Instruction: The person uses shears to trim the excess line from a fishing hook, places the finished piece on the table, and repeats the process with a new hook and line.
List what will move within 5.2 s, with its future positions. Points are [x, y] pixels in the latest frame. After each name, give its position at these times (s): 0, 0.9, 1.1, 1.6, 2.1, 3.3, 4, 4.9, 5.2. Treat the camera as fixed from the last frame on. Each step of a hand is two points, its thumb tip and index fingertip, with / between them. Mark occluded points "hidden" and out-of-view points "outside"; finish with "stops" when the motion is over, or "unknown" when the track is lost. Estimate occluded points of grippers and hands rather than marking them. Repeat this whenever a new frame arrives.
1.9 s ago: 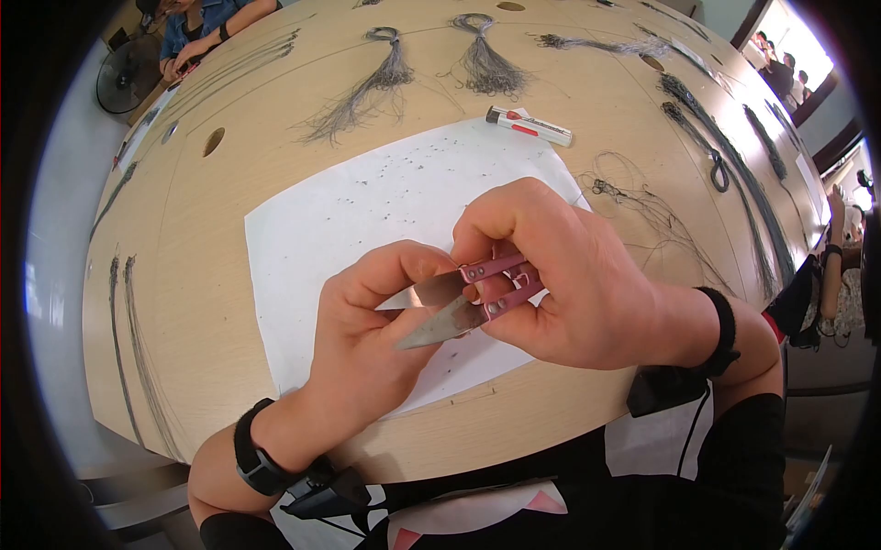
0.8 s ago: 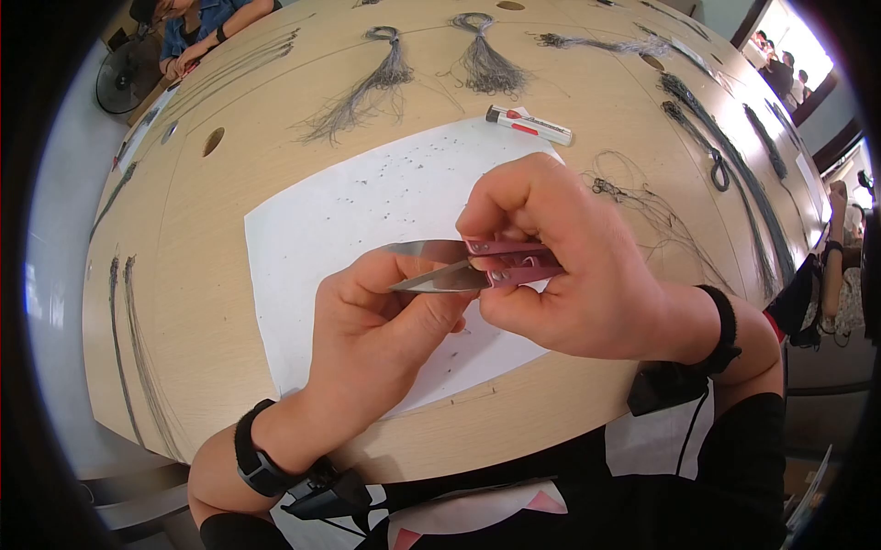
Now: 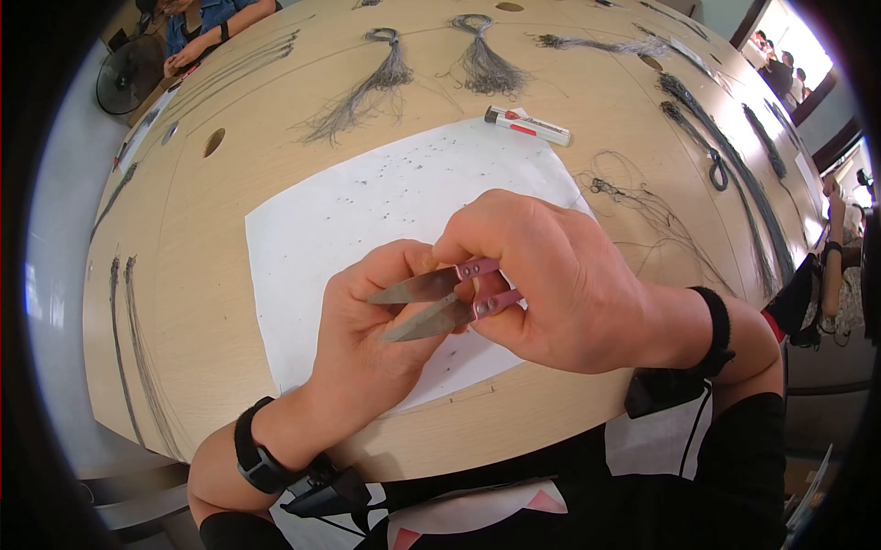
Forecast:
pink thread shears: [465, 293] [495, 227] [477, 243] [475, 249] [473, 250] [489, 258] [489, 256] [466, 251] [465, 251]
fishing hook with line: hidden [418, 237] [418, 239] [425, 249] [424, 252] hidden [443, 247] [428, 242] [427, 245]
left hand: [460, 292]/[458, 281] [415, 255]/[439, 256] [418, 259]/[440, 252] [431, 267]/[442, 247] [435, 274]/[444, 252] [446, 276]/[460, 268] [441, 275]/[436, 262] [424, 277]/[426, 234] [427, 274]/[427, 231]
right hand: [478, 295]/[451, 246] [485, 268]/[475, 195] [473, 292]/[469, 224] [472, 299]/[477, 250] [467, 305]/[461, 218] [485, 286]/[488, 245] [493, 279]/[490, 248] [462, 305]/[482, 257] [459, 307]/[481, 259]

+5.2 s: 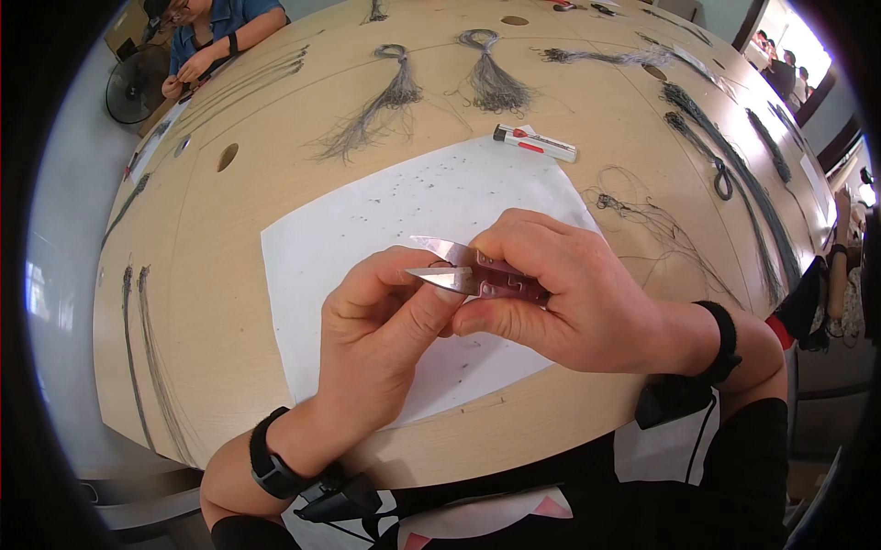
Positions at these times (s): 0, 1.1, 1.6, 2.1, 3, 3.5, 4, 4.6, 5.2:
pink thread shears: [475, 271] [469, 273] [518, 216] [517, 239] [510, 230] [523, 223] [532, 211] [511, 187] [521, 185]
fishing hook with line: [439, 265] [431, 264] [441, 259] [466, 272] [466, 271] [470, 262] [475, 259] [416, 234] [444, 109]
left hand: [439, 293]/[439, 252] [439, 275]/[445, 271] [447, 282]/[449, 273] [465, 300]/[472, 291] [465, 292]/[458, 294] [470, 294]/[469, 284] [464, 285]/[475, 288] [423, 261]/[431, 260] [430, 134]/[436, 123]
right hand: [470, 324]/[490, 278] [461, 323]/[478, 285] [497, 263]/[483, 227] [500, 269]/[490, 242] [485, 274]/[486, 248] [494, 261]/[490, 244] [499, 261]/[504, 243] [512, 211]/[505, 175] [533, 223]/[506, 201]

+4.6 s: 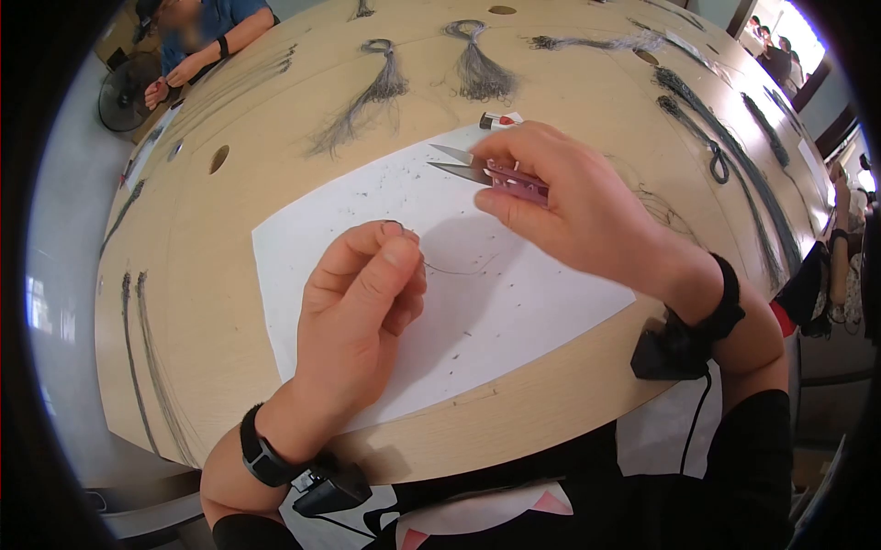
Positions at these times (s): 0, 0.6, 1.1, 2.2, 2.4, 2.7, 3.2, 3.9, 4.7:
pink thread shears: [496, 175] [508, 174] [515, 174] stops
fishing hook with line: [394, 225] [408, 96] hidden hidden hidden hidden hidden hidden hidden
loose tangle of hooks and lines: [652, 206] [652, 206] [652, 206] [652, 206] [652, 206] [652, 206] [652, 206] [652, 206] [579, 242]
left hand: [402, 253]/[411, 251] [394, 122]/[403, 111] unknown
right hand: [494, 198]/[487, 162] [510, 209]/[485, 188] [528, 139]/[515, 141] [508, 241]/[513, 235] [524, 202]/[529, 194] [527, 204]/[532, 194] [523, 210]/[527, 196] [519, 185]/[511, 172] [600, 227]/[608, 220]

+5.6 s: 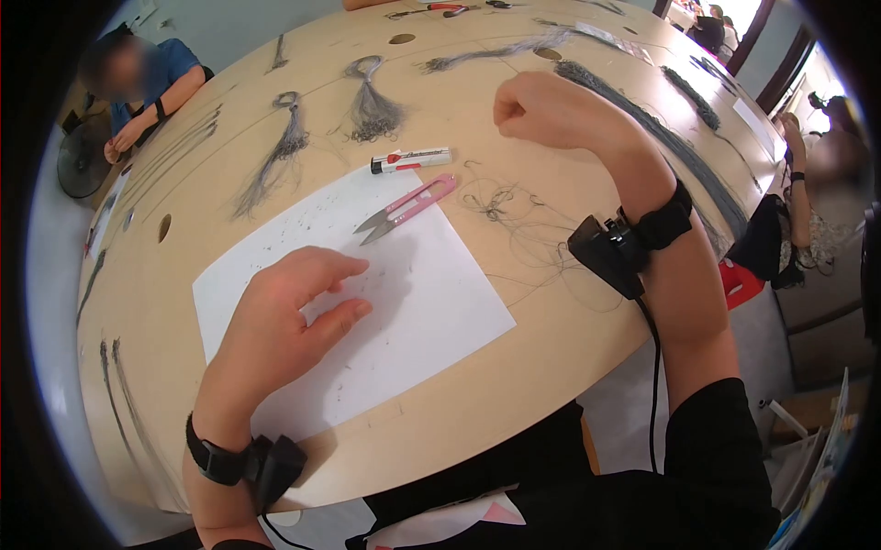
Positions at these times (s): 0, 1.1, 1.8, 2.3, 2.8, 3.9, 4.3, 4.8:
fishing hook with line: hidden [444, 128] [333, 261] [329, 254] [340, 257] [349, 268] [352, 273] [358, 281]
left hand: [355, 309]/[357, 273] [348, 306]/[353, 282] [338, 286]/[343, 268] [326, 271]/[342, 272] [338, 280]/[343, 274] [344, 289]/[341, 290] [345, 292]/[341, 293] [349, 294]/[345, 294]
right hand: [509, 124]/[508, 121] [453, 130]/[449, 126] [336, 257]/[330, 253] [350, 262]/[347, 256] [356, 265]/[369, 252] [367, 282]/[374, 265] [367, 280]/[375, 263] [384, 267]/[371, 266]

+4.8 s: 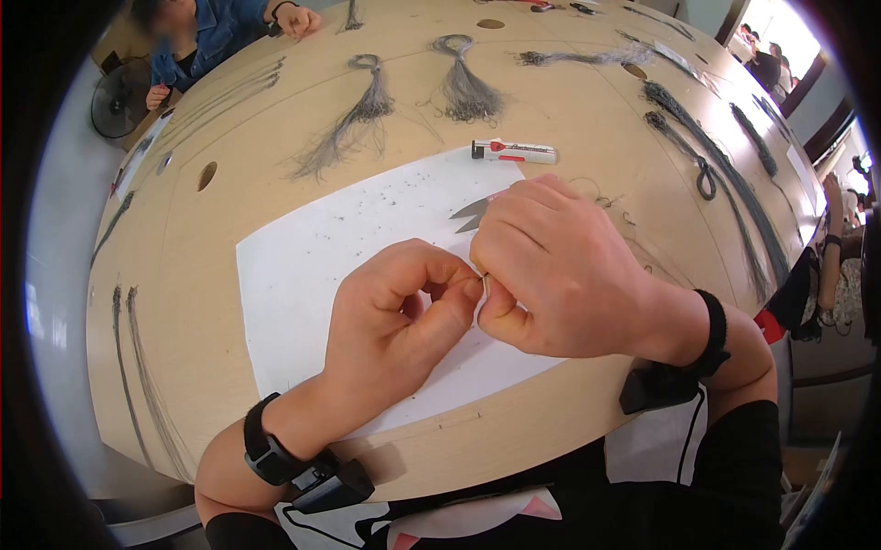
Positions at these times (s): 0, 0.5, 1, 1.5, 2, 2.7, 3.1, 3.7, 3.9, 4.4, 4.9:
pink thread shears: [479, 212] [479, 212] [479, 212] [479, 212] [479, 212] [479, 212] [491, 207] [492, 155] [508, 185] [476, 254] [474, 252]
fishing hook with line: [483, 279] [408, 209] [423, 226] [440, 246] [460, 268] [459, 292] [423, 254] [419, 251] [420, 251] [445, 268] [418, 251]
left hand: [466, 291]/[461, 291] [402, 228]/[419, 225] unknown
right hand: [515, 268]/[513, 268] [485, 269]/[476, 247] [488, 272]/[481, 259] [614, 429]/[599, 421] [504, 300]/[466, 254] [484, 290]/[484, 283] [518, 210]/[513, 194] [505, 184]/[516, 174] [493, 213]/[489, 181] [465, 276]/[465, 262] [462, 284]/[455, 239]

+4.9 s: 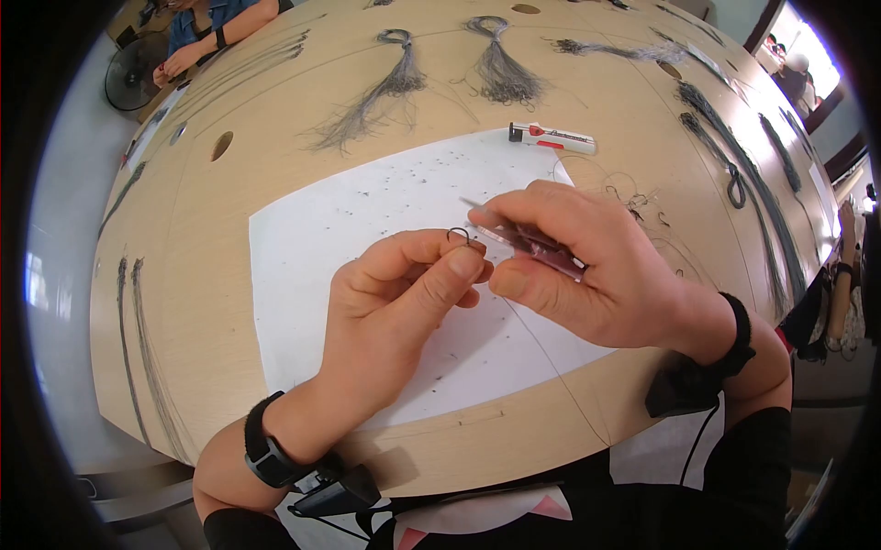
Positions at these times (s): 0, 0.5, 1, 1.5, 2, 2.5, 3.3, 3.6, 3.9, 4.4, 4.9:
pink thread shears: [526, 241] [508, 253] [541, 255] [533, 270] [506, 253] [497, 263] [494, 261] [494, 260] [493, 261] [491, 269] [489, 250]
left hand: [460, 266]/[472, 252] [461, 268]/[476, 255] [487, 289]/[491, 282] [486, 293]/[487, 288] [458, 271]/[465, 249] [458, 277]/[468, 254] [454, 272]/[463, 266] [458, 272]/[463, 261] [458, 268]/[465, 261] [457, 274]/[466, 268] [458, 267]/[464, 260]
right hand: [507, 275]/[500, 225] [494, 296]/[495, 249] [523, 278]/[508, 233] [531, 288]/[504, 246] [500, 291]/[498, 236] [499, 300]/[498, 249] [494, 302]/[498, 256] [498, 293]/[513, 273] [495, 293]/[511, 276] [491, 304]/[498, 276] [496, 281]/[496, 251]

